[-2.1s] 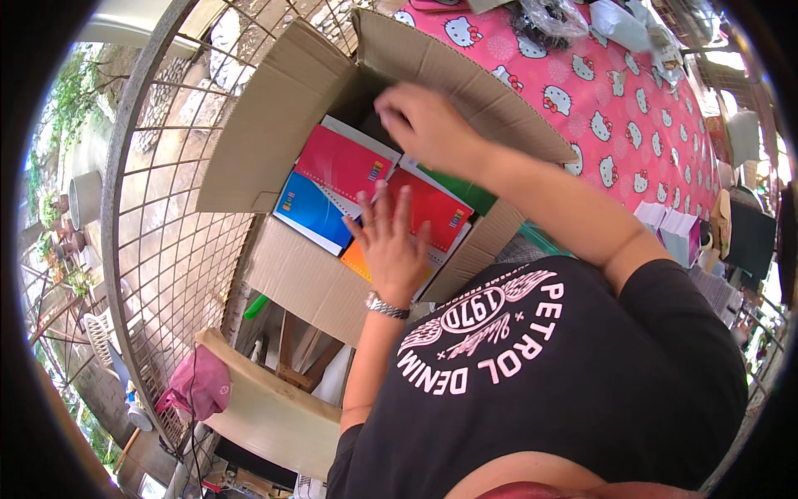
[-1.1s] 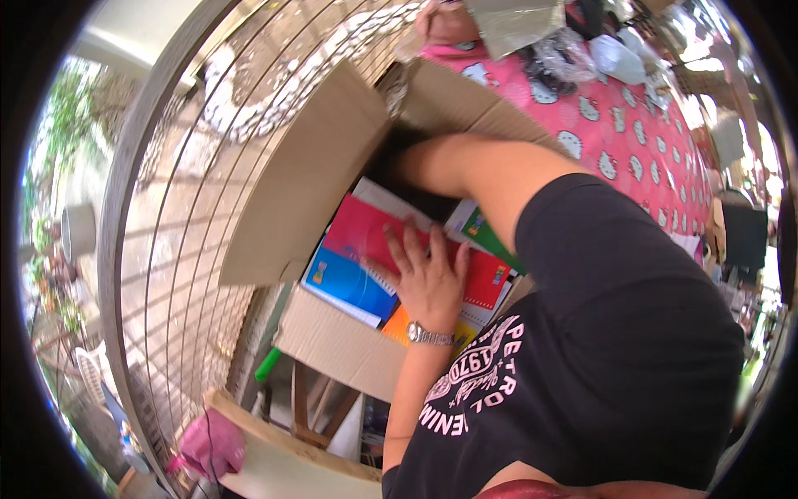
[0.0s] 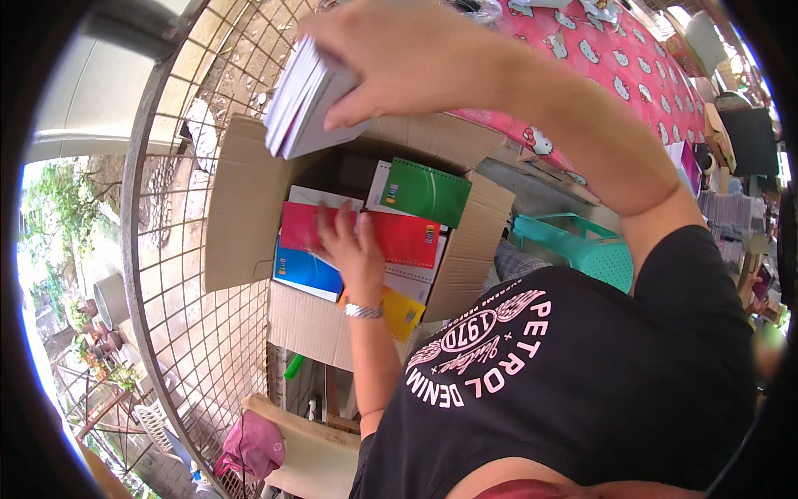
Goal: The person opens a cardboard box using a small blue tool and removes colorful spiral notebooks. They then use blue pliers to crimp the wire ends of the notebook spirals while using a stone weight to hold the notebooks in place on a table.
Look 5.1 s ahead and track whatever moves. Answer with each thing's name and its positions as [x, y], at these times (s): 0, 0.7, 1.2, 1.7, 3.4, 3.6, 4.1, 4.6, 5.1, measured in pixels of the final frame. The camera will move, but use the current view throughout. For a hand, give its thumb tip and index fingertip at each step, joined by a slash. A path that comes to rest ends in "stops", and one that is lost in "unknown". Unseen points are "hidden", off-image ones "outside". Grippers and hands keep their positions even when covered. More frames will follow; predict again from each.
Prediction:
stack of unbound lined notebooks: [312, 100] [632, 73] [612, 66] [638, 122] [667, 225] [667, 218] [663, 235] [660, 216] [708, 175]
yellow-orange notebook cover: [394, 312] [336, 271] [387, 298] [409, 301] stops
grey cardboard notebook backing: hidden hidden hidden hidden [624, 154] [664, 191] [639, 192] hidden hidden
left hand: [367, 217]/[349, 203] [365, 269]/[334, 254] [410, 316]/[391, 290] [338, 185]/[331, 177] [617, 159]/[618, 154] [664, 200]/[665, 196] [637, 185]/[643, 171] [660, 231]/[650, 203] [702, 168]/[691, 165]
right hand: [339, 106]/[339, 55] [649, 81]/[651, 57] [627, 76]/[628, 46] [652, 139]/[666, 113] [685, 217]/[661, 189] [676, 226]/[654, 201] [665, 256]/[672, 226] [661, 236]/[661, 206] [713, 213]/[695, 188]

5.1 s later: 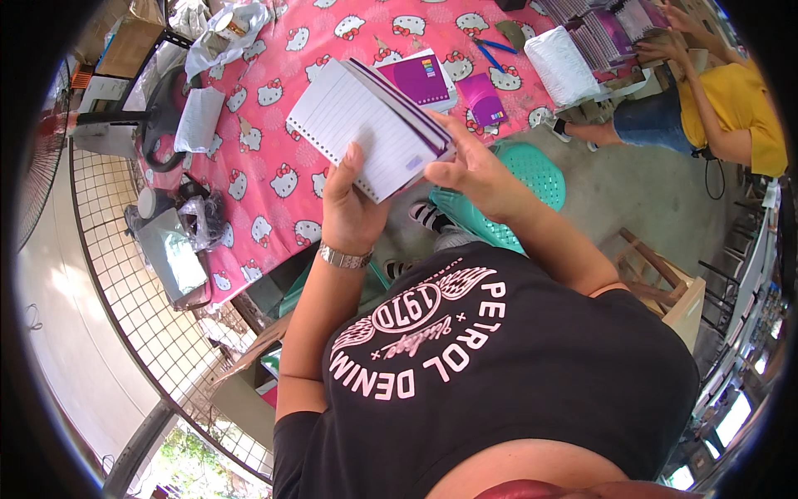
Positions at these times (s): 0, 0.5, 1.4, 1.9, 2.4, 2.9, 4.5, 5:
stack of unbound lined notebooks: [367, 128] [388, 65] [401, 94] [399, 80] stops
purple notebook cover: [481, 101] [481, 101] [411, 56] [394, 75] [400, 67] stops
teal perforated plastic stool: [521, 187] [521, 187] [521, 187] [521, 187] [521, 187] hidden [512, 196] [509, 215]
left hand: [348, 143]/[371, 117] [349, 65]/[354, 74] [337, 68]/[376, 71] [315, 375]/[288, 371] [309, 403]/[268, 398] [355, 395]/[330, 400] unknown
right hand: [426, 170]/[418, 117] [422, 38]/[425, 25] [449, 44]/[432, 13] [402, 43]/[390, 22] [293, 338]/[280, 338] [318, 371]/[302, 361] [511, 224]/[537, 226] [476, 256]/[484, 252]

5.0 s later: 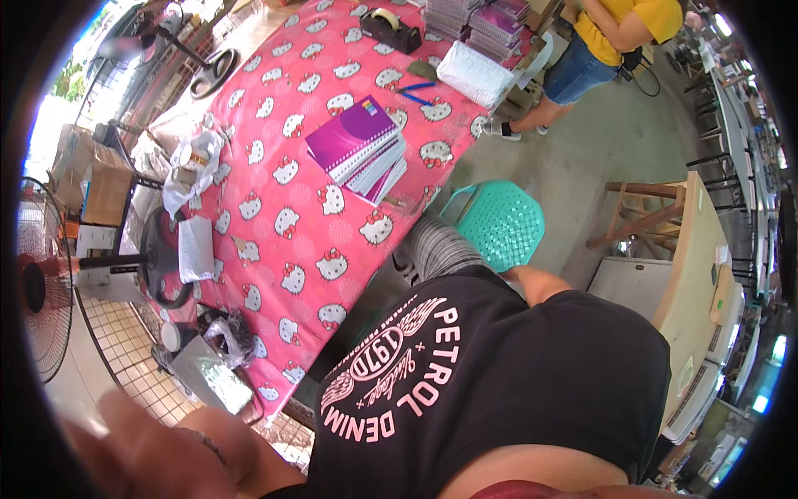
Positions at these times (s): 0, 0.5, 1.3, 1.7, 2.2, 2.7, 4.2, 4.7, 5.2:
blue-handled pliers: [414, 91] [414, 91] [406, 96] [434, 76] [475, 51] [488, 100] [435, 131] stops
white plastic wrapper: [475, 75] [475, 75] [475, 75] [475, 75] [474, 72] [477, 67] [475, 74] [466, 80] [462, 58]
bundle of black spiral coils: hidden hidden hidden hidden hidden [485, 79] [471, 77] [466, 80] [468, 62]
right hand: [491, 277]/[497, 270] [484, 180]/[489, 173] [413, 110]/[410, 89] [455, 64]/[446, 56] [475, 63]/[463, 51] [489, 111]/[480, 100] [483, 59]/[483, 62] [470, 50]/[471, 59] [493, 73]/[493, 71]

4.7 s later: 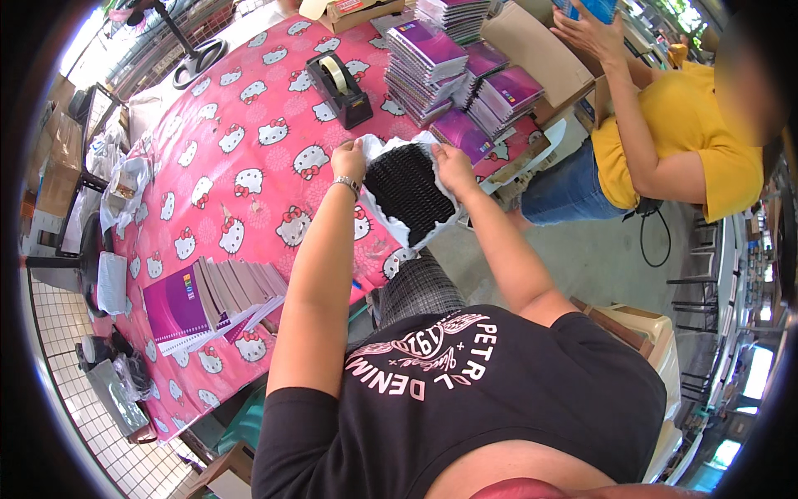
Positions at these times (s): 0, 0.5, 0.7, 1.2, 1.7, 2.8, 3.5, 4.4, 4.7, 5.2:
white plastic wrapper: [407, 190] [392, 174] [405, 182] [407, 187] [410, 211] [410, 211] [414, 197] [413, 199] [374, 121] [389, 173]
bundle of black spiral coils: [408, 190] [396, 185] [404, 189] [407, 196] [408, 209] [408, 209] [413, 191] [411, 195] [374, 164] hidden
left hand: [359, 138]/[360, 141] [431, 245]/[429, 211] [423, 244]/[439, 221] [433, 253]/[437, 248] [416, 277]/[419, 272] [405, 199]/[390, 181] [359, 167]/[356, 173] [369, 181]/[372, 196] [388, 176]/[334, 147] [404, 221]/[423, 196]
right hand: [433, 143]/[435, 153] [442, 195]/[448, 187] [467, 180]/[461, 190] [430, 183]/[432, 160] [418, 188]/[426, 187] [400, 208]/[392, 203] [443, 152]/[461, 135] [418, 160]/[423, 160] [415, 154]/[409, 104] [447, 174]/[443, 174]

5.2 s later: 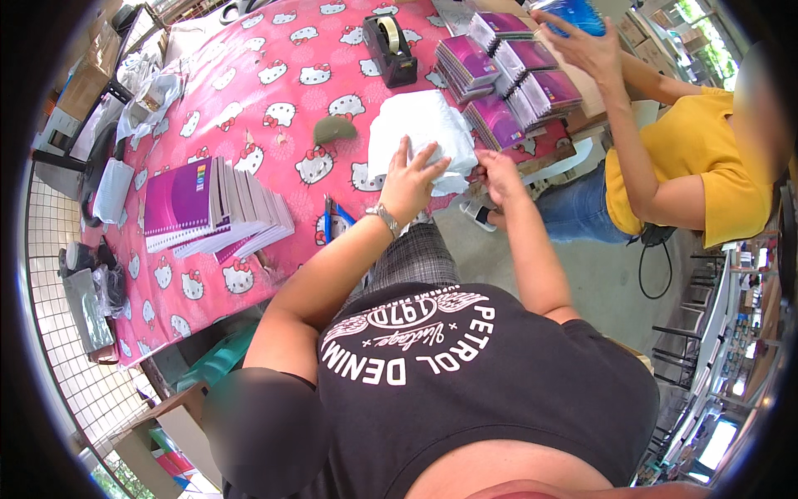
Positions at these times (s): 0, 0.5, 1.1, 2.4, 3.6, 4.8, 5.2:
white plastic wrapper: [419, 137] [430, 139] [426, 135] [365, 69] [343, 83] [80, 122] [49, 337]
bundle of black spiral coils: hidden hidden hidden [448, 143] [435, 150] [410, 155] [410, 155]
left hand: [425, 183]/[449, 163] [447, 206]/[459, 158] [462, 188]/[470, 149] [332, 76]/[342, 73] [311, 72]/[279, 76] [114, 231]/[62, 171] unknown
right hand: [474, 152]/[471, 152] [488, 145]/[489, 141] [477, 165]/[474, 161] [363, 143]/[371, 107] [381, 167]/[370, 147] [112, 131]/[119, 61] unknown

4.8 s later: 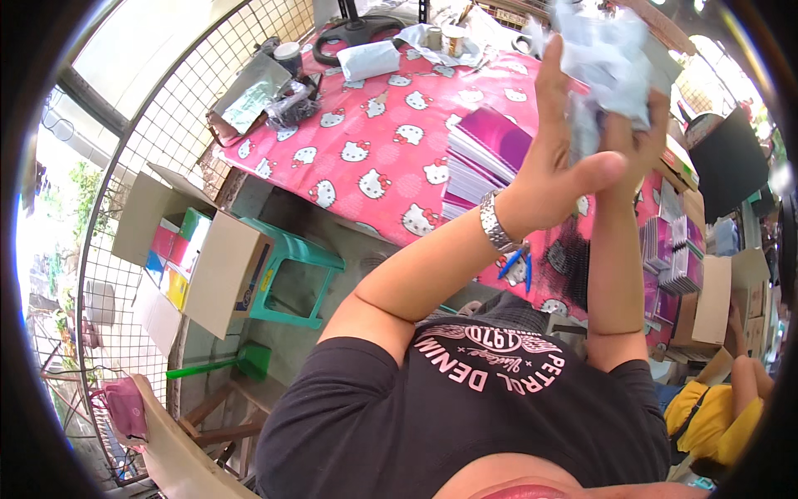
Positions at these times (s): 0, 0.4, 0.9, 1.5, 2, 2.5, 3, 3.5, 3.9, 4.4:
white plastic wrapper: [605, 69] [303, 41] [372, 46] [292, 106] [277, 96] [264, 86] [263, 95] stops
clear plastic bag: [293, 102] [293, 102] [296, 113] [289, 113] [267, 118] [267, 101] [261, 93] stops
left hand: [610, 148]/[571, 57] [260, 33]/[283, 16] [268, 102]/[270, 106] [275, 125]/[270, 108] [249, 135]/[253, 122] [256, 119]/[259, 116] [301, 87]/[311, 81] [352, 142]/[364, 143] [361, 168]/[371, 172] [370, 183]/[378, 188]
right hand: [599, 95]/[622, 73] [274, 85]/[257, 48] [336, 27]/[356, 24] [296, 110]/[302, 92] [269, 119]/[272, 121] [264, 117]/[264, 117] [301, 44]/[302, 39] [476, 374]/[479, 376] [455, 378]/[452, 380] [459, 370]/[458, 369]

